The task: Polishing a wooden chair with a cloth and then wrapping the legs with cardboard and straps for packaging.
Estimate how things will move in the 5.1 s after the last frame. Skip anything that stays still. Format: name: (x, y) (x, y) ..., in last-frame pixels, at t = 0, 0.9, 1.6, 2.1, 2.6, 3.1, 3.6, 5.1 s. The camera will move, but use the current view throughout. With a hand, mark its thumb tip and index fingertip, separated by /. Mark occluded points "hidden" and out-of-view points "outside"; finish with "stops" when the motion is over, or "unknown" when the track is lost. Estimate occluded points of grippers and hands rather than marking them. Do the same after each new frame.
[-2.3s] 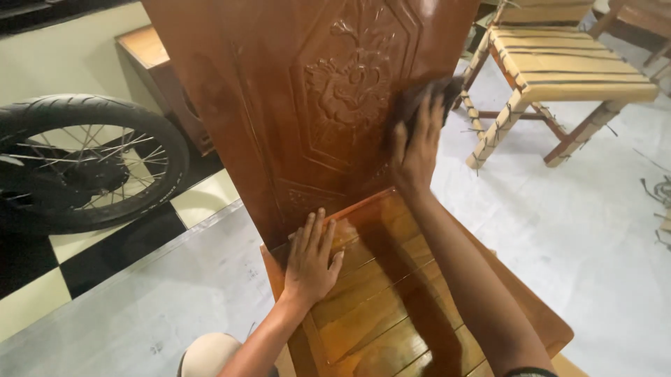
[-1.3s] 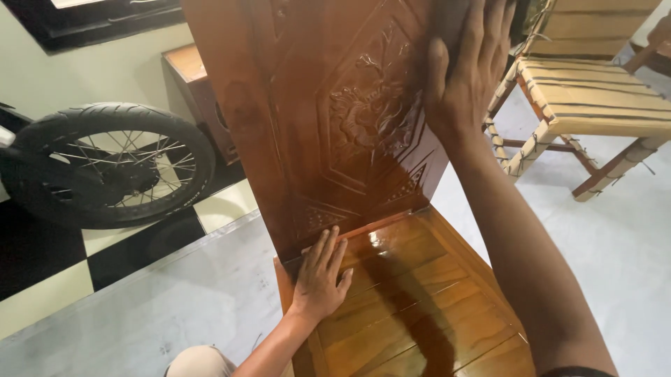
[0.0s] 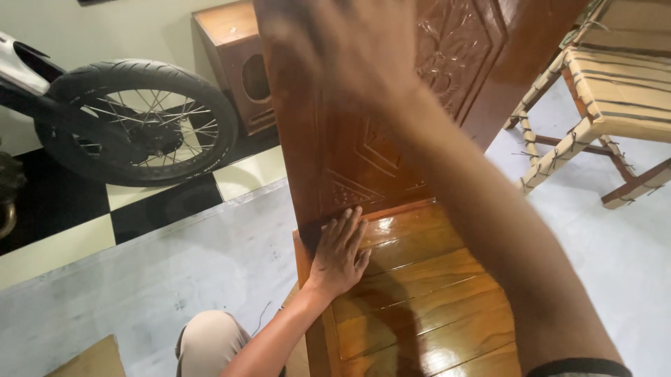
dark brown polishing cloth: (299, 21) (412, 115) (443, 146) (397, 165) (426, 207) (349, 223) (485, 254) outside
left hand: (368, 249)/(367, 218) (369, 247)/(369, 226) (369, 248)/(371, 232) (367, 248)/(368, 232) (372, 266)/(373, 252) (362, 269)/(359, 225) (383, 294)/(393, 276) outside/(418, 353)
right hand: (259, 53)/outside (372, 153)/(399, 118) (403, 171)/(437, 145) (378, 196)/(372, 175) (410, 230)/(411, 206) (333, 275)/(327, 250) (447, 278)/(456, 248) outside

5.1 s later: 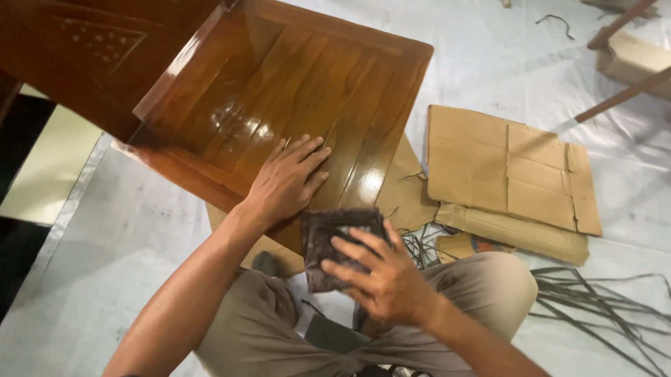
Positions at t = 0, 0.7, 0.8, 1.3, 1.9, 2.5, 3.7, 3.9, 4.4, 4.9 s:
glossy carved wooden chair: (225, 89) (225, 89) (225, 89) (225, 89) (225, 89) (225, 89) (299, 87) (285, 90) (291, 79) (291, 79)
dark brown polishing cloth: (341, 243) (338, 222) (359, 182) (413, 218) hidden hidden hidden hidden hidden hidden
left hand: (324, 175)/(325, 149) (336, 178)/(349, 159) (336, 178)/(354, 158) (404, 227)/(413, 208) (409, 219)/(412, 202) (283, 176)/(222, 177) (230, 89)/(216, 74) (218, 112)/(219, 94) (288, 195)/(284, 196) (341, 207)/(338, 207)
right hand: (341, 283)/(329, 260) (336, 258)/(328, 234) (353, 224)/(348, 200) (418, 215)/(414, 212) (435, 281)/(437, 281) (443, 90)/(451, 77) (378, 46)/(377, 48) (372, 70)/(358, 74) (411, 175)/(415, 169) (417, 210)/(429, 201)

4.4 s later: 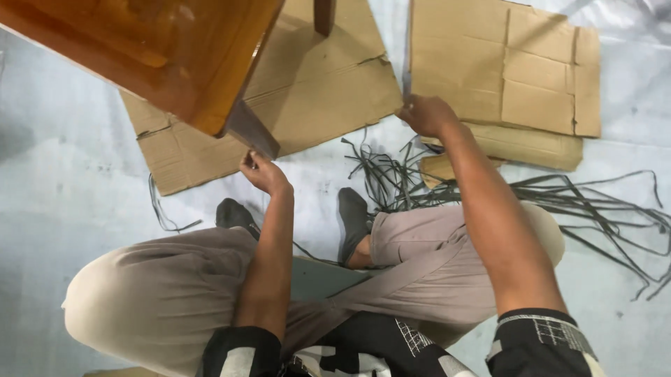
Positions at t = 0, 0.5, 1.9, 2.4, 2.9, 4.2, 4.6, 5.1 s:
small folded cardboard strip: (440, 170) (440, 170) (454, 95) (375, 92) (349, 118) (260, 118) stops
black tying strap: hidden hidden (475, 140) (434, 123) (468, 31) (309, 107) (323, 75) (302, 69)
left hand: (255, 150)/(251, 152) (322, 154)/(319, 153) (359, 141)/(359, 131) (383, 136)/(358, 80) (372, 139)/(349, 112) (287, 112)/(230, 100) (290, 109)/(253, 99) (290, 112)/(255, 98)
right hand: (400, 113)/(406, 102) (410, 148)/(424, 135) (432, 102)/(441, 87) (436, 100)/(433, 86) (458, 50)/(456, 33) (282, 116)/(285, 99) (319, 79)/(311, 62) (287, 68)/(292, 76)

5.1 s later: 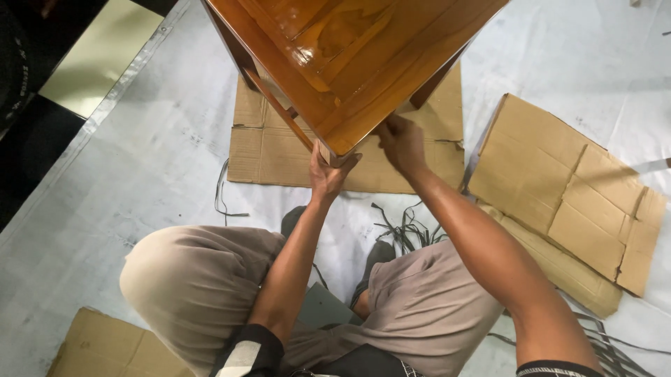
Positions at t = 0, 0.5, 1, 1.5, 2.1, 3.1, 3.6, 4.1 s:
black tying strap: (386, 131) (367, 157) (390, 183) (391, 184) (328, 155) (339, 154) (343, 160) (340, 166)
left hand: (363, 160)/(339, 139) (363, 166)/(340, 133) (352, 168)/(324, 125) (316, 139)/(317, 135) (296, 147)/(302, 143) (335, 161)/(335, 158) (343, 159)/(343, 164) (343, 167)/(343, 170)
right hand: (375, 126)/(376, 133) (343, 167)/(347, 154) (323, 161)/(335, 147) (325, 164)/(335, 141) (327, 158)/(355, 139) (333, 154)/(352, 140) (360, 162)/(361, 167) (352, 194)/(349, 193)

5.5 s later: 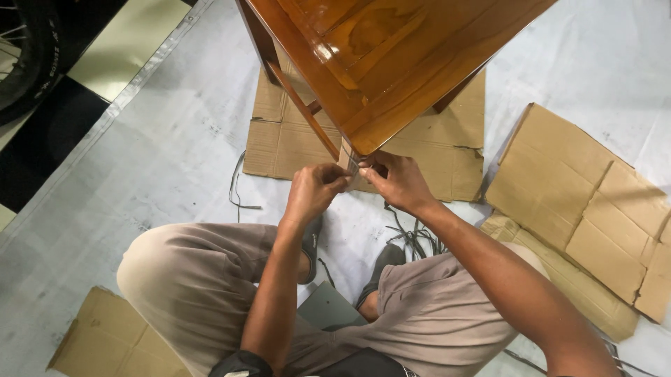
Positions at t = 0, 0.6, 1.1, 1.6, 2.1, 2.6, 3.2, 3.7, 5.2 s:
left hand: (346, 186)/(348, 178) (337, 162)/(344, 168) (350, 161)/(349, 163) (351, 168)/(350, 158) (350, 178)/(346, 175) (350, 173)/(347, 174) (342, 155)/(342, 153) (345, 165)/(347, 164) (351, 167)/(358, 161)
right hand: (363, 174)/(363, 169) (355, 174)/(355, 171) (360, 170)/(360, 167) (361, 172)/(356, 168) (366, 172)/(363, 166) (375, 157)/(380, 157) (379, 165)/(385, 167) (377, 158)/(380, 160) (359, 168)/(361, 166)

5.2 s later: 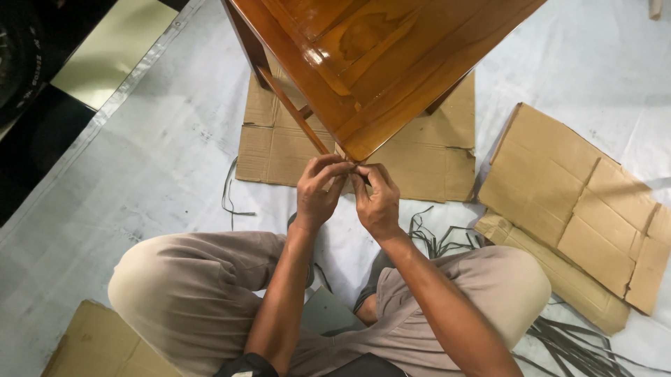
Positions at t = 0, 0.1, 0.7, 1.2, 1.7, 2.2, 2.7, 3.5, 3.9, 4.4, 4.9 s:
right hand: (353, 172)/(354, 170) (353, 172)/(355, 171) (352, 173)/(350, 171) (355, 172)/(359, 176) (355, 174)/(353, 169) (355, 173)/(359, 174) (352, 179)/(351, 172) (349, 180)/(348, 173) (356, 180)/(358, 183) (351, 191)/(354, 196) (351, 203)/(354, 202)

